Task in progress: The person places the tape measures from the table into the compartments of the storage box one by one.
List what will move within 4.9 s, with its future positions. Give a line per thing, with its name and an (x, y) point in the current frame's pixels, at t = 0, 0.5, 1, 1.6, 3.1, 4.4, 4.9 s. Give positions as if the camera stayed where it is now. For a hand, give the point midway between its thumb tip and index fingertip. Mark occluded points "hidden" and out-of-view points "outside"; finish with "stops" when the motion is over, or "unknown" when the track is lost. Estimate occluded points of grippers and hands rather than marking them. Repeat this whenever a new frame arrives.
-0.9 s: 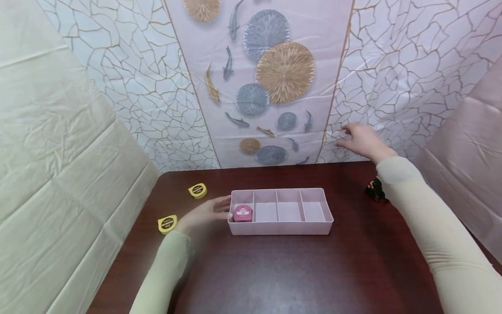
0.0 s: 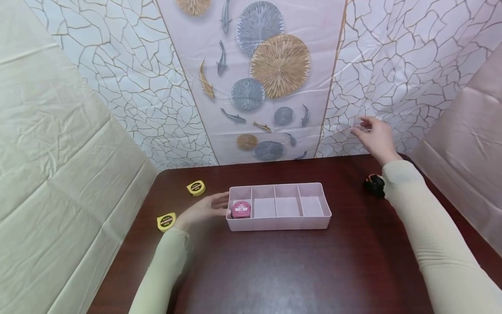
right hand: (359, 122) (369, 132) (373, 139) (374, 149) (371, 174) (375, 179) (375, 179)

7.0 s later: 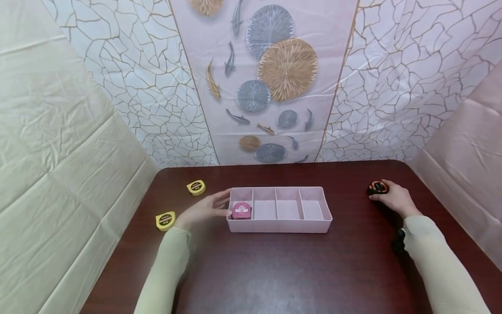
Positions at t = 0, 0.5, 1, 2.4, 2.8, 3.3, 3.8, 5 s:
black and orange tape measure: (378, 189) (381, 184) (382, 180) (401, 143) (406, 135) (409, 131) (398, 130) (366, 120)
right hand: (380, 187) (383, 183) (385, 179) (400, 144) (405, 136) (407, 131) (395, 129) (365, 118)

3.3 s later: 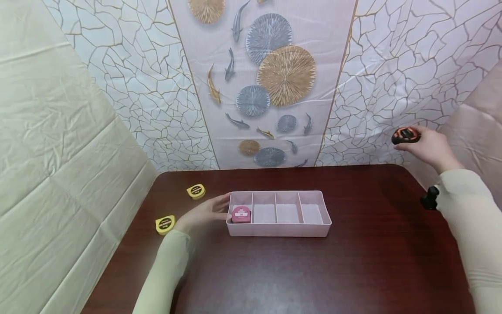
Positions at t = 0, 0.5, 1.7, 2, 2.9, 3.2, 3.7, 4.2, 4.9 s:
black and orange tape measure: (406, 135) (396, 134) (364, 124) (357, 123) (333, 122) (327, 123) (316, 124) (305, 124) (293, 128)
right hand: (405, 135) (392, 133) (362, 122) (355, 121) (330, 124) (324, 124) (315, 125) (306, 126) (293, 130)

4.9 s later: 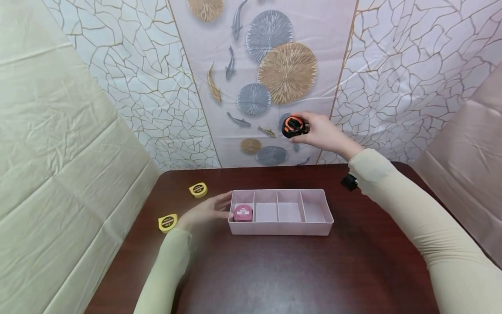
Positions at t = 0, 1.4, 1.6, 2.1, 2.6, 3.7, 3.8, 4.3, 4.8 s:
black and orange tape measure: (294, 126) (269, 144) (268, 145) (264, 153) (264, 159) (265, 175) (265, 177) (264, 182) (263, 188)
right hand: (295, 129) (270, 145) (269, 147) (265, 156) (265, 161) (264, 178) (264, 179) (264, 184) (264, 190)

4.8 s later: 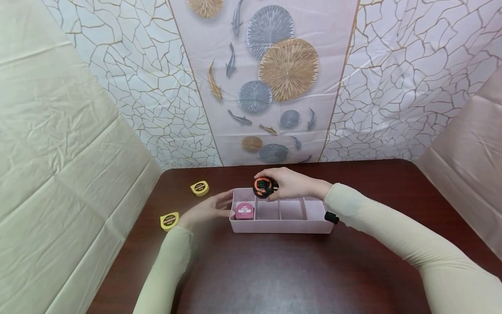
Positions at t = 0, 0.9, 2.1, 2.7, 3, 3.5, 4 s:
black and orange tape measure: (264, 187) (265, 196) (266, 202) (265, 204) stops
right hand: (265, 188) (267, 198) (269, 204) (269, 205) (268, 205) (270, 208) (271, 210)

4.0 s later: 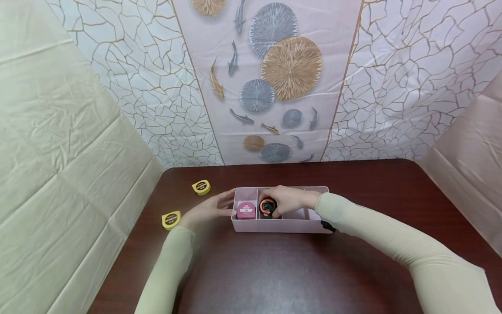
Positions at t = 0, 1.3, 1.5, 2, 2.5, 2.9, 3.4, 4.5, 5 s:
right hand: (272, 210) (270, 209) (270, 209) (269, 202) (270, 194) (272, 185) (278, 177) (307, 161) (318, 156)

